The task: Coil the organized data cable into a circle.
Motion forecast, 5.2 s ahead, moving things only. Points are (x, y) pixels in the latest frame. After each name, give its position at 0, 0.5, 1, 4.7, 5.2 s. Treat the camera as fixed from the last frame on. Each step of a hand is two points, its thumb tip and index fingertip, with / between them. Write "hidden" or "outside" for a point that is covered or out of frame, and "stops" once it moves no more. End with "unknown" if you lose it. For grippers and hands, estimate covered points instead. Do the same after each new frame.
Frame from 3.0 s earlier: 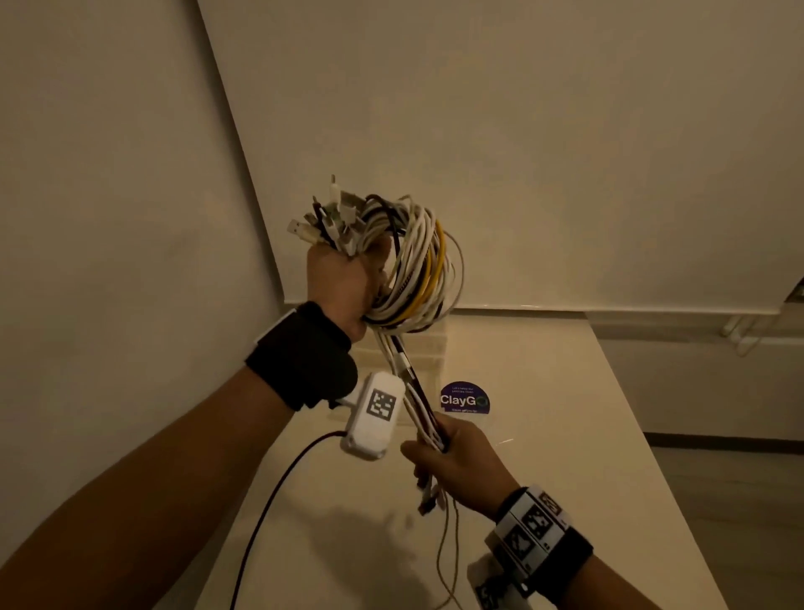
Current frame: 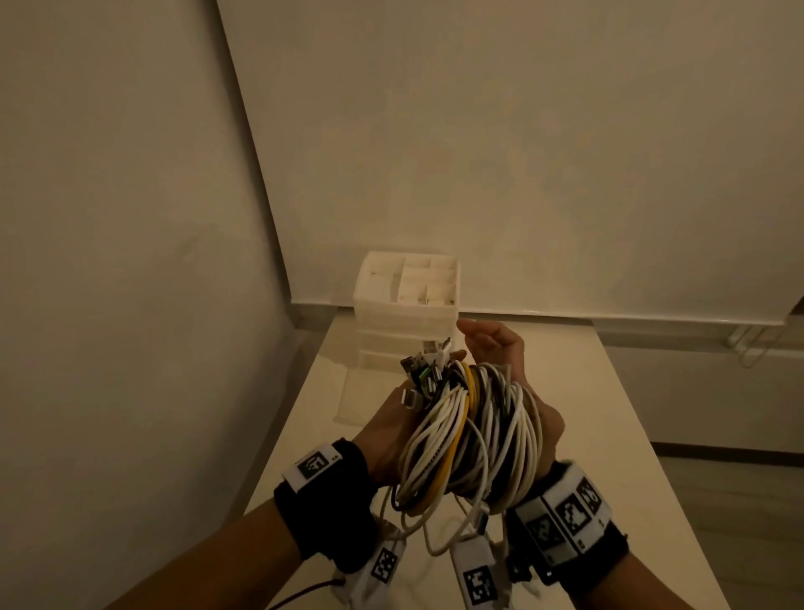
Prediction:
bundle of white, black and yellow data cables: hidden hidden (421, 326) (407, 423) (401, 389)

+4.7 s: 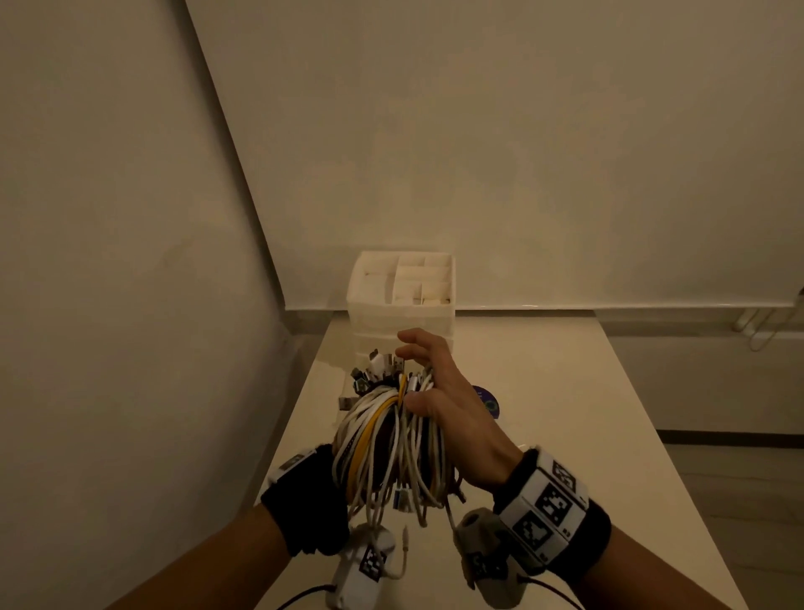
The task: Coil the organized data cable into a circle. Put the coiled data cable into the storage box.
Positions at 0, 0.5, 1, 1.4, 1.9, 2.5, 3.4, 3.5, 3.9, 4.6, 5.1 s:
bundle of white, black and yellow data cables: (393, 440) (390, 400) (388, 372) (372, 385) (369, 394) (388, 420) (408, 423) (407, 428) (380, 454) (385, 377) (392, 378)
right hand: (406, 397)/(396, 331) (456, 506)/(438, 454) (411, 553)/(398, 475) (395, 489)/(388, 483) (381, 473)/(415, 415) (406, 465)/(399, 438) (388, 446)/(426, 406) (415, 428)/(424, 405) (414, 438)/(399, 427) (407, 364)/(396, 365) (413, 373)/(399, 379)

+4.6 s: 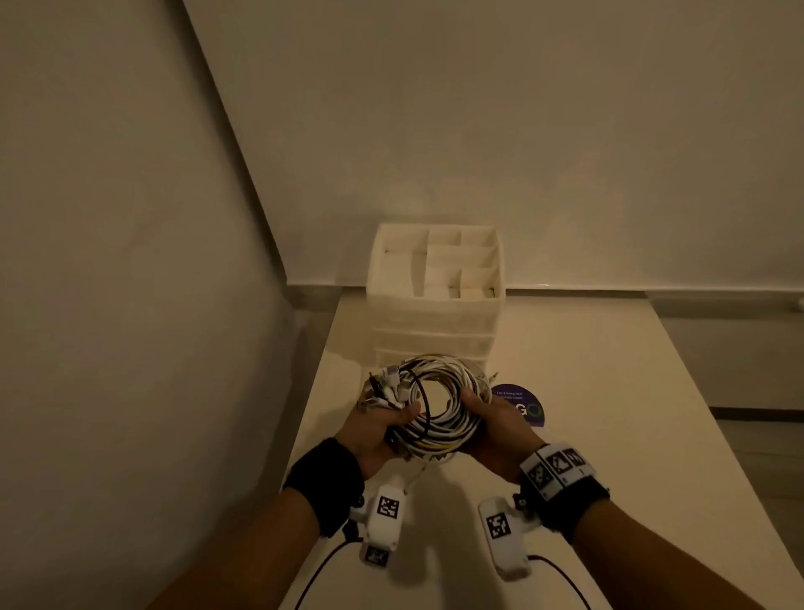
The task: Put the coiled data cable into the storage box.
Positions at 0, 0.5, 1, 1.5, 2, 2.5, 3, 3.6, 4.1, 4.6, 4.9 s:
bundle of white, black and yellow data cables: (431, 405) (427, 389) (424, 393) (421, 386) (412, 386) (420, 390) (425, 397) (424, 400) (428, 391) (426, 384) (435, 375)
clear plastic drawer: (425, 390) (425, 390) (425, 390) (425, 390) (425, 390) (425, 390) (425, 390) (424, 389) (427, 374) (427, 359) (427, 359)
left hand: (421, 408)/(420, 401) (418, 375)/(425, 383) (418, 380)/(411, 383) (419, 387)/(393, 377) (417, 401)/(395, 357) (414, 378)/(394, 375) (415, 377)/(364, 347) (409, 376)/(374, 344) (427, 364)/(377, 340) (398, 377)/(365, 346) (426, 373)/(421, 343)
right hand: (461, 392)/(443, 387) (453, 382)/(435, 389) (441, 389)/(442, 410) (438, 377)/(453, 357) (410, 409)/(414, 375) (422, 396)/(418, 373) (465, 369)/(481, 361) (463, 375)/(479, 354) (480, 366)/(488, 356) (490, 375)/(502, 355) (481, 384)/(495, 367)

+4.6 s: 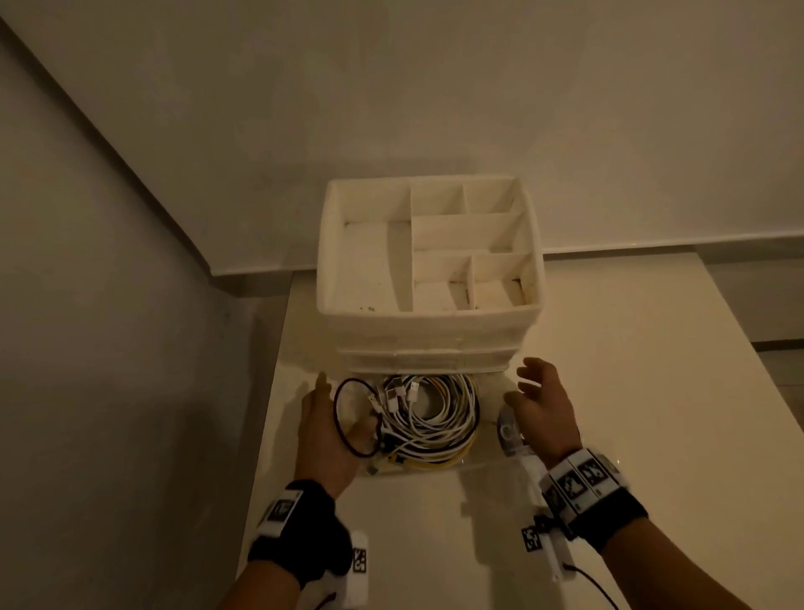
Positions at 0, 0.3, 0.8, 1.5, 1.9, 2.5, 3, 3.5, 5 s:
bundle of white, black and yellow data cables: (422, 419) (433, 422) (431, 412) (429, 408) (429, 408) (411, 397) stops
clear plastic drawer: (430, 425) (430, 425) (430, 425) (430, 425) (430, 425) (421, 414) (425, 407) (420, 407) (418, 399)
left hand: (381, 416)/(329, 372) (422, 417)/(410, 369) (449, 435)/(435, 403) (450, 422)/(418, 375) (449, 397)/(381, 370) (349, 350)/(350, 331) (340, 343)/(332, 341) (353, 367)/(352, 349) (361, 403)/(349, 355)
right hand: (508, 394)/(522, 362) (499, 411)/(514, 380) (498, 363)/(502, 342) (495, 403)/(501, 356) (496, 404)/(501, 357) (491, 384)/(505, 343) (503, 377)/(503, 362) (503, 386)/(502, 357) (502, 420)/(503, 355)

